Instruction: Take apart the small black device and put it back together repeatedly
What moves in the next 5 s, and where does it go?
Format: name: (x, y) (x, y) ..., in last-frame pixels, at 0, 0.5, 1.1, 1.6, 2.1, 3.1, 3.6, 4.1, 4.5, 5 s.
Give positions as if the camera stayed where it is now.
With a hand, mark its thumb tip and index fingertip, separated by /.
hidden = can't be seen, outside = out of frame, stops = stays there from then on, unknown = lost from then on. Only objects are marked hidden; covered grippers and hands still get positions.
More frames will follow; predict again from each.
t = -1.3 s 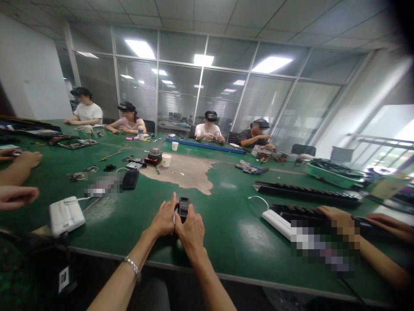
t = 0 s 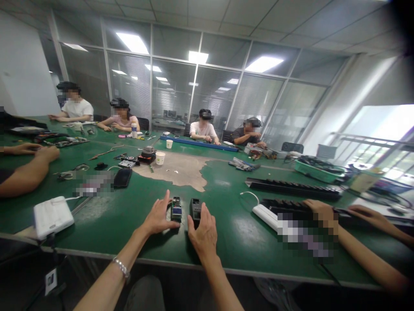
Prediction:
black device cover: (195, 211) (193, 211) (176, 203) (174, 206) (180, 198) (190, 209) (177, 203) (175, 205) stops
left hand: (178, 225)/(169, 191) (177, 223)/(167, 191) (172, 219)/(166, 191) (171, 220)/(167, 192) (177, 227)/(167, 191) (175, 225)/(165, 191) (175, 225)/(165, 191) (172, 220)/(165, 192) stops
right hand: (192, 217)/(204, 204) (192, 215)/(201, 205) (175, 207)/(181, 197) (174, 213)/(181, 201) (181, 199)/(190, 190) (189, 215)/(197, 203) (177, 207)/(183, 196) (174, 213)/(183, 199) (173, 216)/(181, 203) (172, 213)/(178, 207)

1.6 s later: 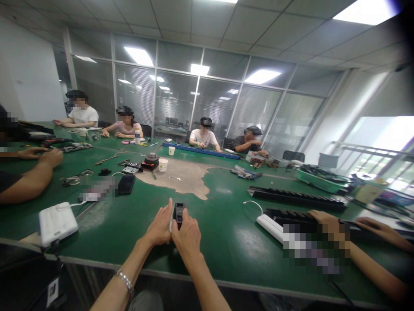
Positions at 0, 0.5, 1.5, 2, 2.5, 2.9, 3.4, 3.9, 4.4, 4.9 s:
black device cover: (179, 214) (185, 206) (195, 218) (181, 212) (179, 214) (178, 217) (178, 217) (182, 208) (194, 218) (193, 220)
left hand: (175, 229)/(171, 200) (181, 237)/(171, 199) (179, 234)/(169, 199) (179, 234)/(169, 199) (176, 229)/(169, 200) (175, 230)/(171, 200) (175, 230)/(171, 200) (179, 237)/(171, 200) stops
right hand: (178, 221)/(185, 209) (186, 207)/(194, 198) (194, 224)/(201, 212) (181, 215)/(187, 205) (178, 222)/(187, 208) (177, 225)/(185, 212) (176, 222)/(182, 216) (182, 212)/(189, 205) (193, 223)/(201, 213) (191, 225)/(203, 213)

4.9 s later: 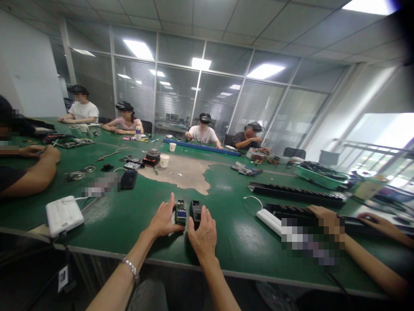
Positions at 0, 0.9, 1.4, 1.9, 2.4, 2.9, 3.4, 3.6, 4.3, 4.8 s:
black device cover: (195, 213) (183, 205) (181, 207) (178, 209) (188, 201) (198, 214) (189, 204) (182, 205) (179, 210) (181, 204)
left hand: (183, 229)/(174, 193) (163, 201)/(169, 196) (175, 221)/(169, 192) (177, 221)/(171, 194) (182, 230)/(171, 193) (181, 229)/(172, 193) (182, 230)/(169, 192) (181, 228)/(168, 193) (177, 220)/(169, 194) (179, 223)/(169, 193)
right hand: (193, 218)/(205, 206) (183, 209)/(190, 199) (179, 214)/(187, 202) (177, 217)/(183, 206) (188, 204)/(196, 194) (197, 220)/(206, 210) (189, 209)/(196, 199) (182, 208)/(190, 199) (177, 217)/(184, 212) (181, 208)/(186, 207)

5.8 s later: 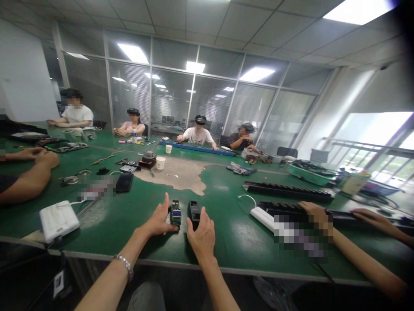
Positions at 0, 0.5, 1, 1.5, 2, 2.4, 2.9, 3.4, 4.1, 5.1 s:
black device cover: (193, 213) (183, 202) (176, 206) (175, 211) (178, 203) (194, 211) (193, 213) (179, 205) (175, 211) (195, 212)
right hand: (192, 219)/(204, 208) (183, 207)/(192, 198) (175, 209)/(182, 202) (173, 217)/(181, 208) (177, 207)/(186, 200) (193, 214)/(202, 207) (192, 218)/(201, 210) (178, 209)/(187, 201) (173, 217)/(181, 208) (194, 217)/(203, 208)

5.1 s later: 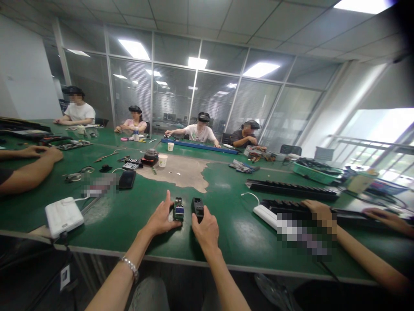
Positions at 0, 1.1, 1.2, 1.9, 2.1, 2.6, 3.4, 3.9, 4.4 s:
black device cover: (197, 210) (190, 200) (185, 200) (178, 207) (179, 207) (182, 200) (196, 210) stops
right hand: (197, 215)/(206, 206) (190, 206)/(200, 197) (185, 205)/(194, 196) (177, 215)/(185, 204) (175, 214)/(185, 205) (182, 205)/(189, 200) (194, 216)/(205, 207) (195, 215)/(206, 206) (195, 215)/(202, 207)

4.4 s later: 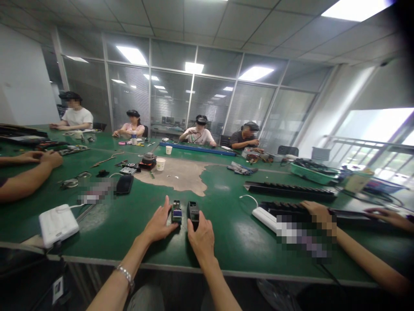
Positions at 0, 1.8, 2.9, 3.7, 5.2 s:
black device cover: (193, 214) (184, 200) (196, 215) (180, 207) (176, 213)
right hand: (192, 220)/(200, 211) (184, 205)/(189, 204) (194, 221)/(204, 212) (181, 210)/(189, 200) (173, 219)/(181, 213)

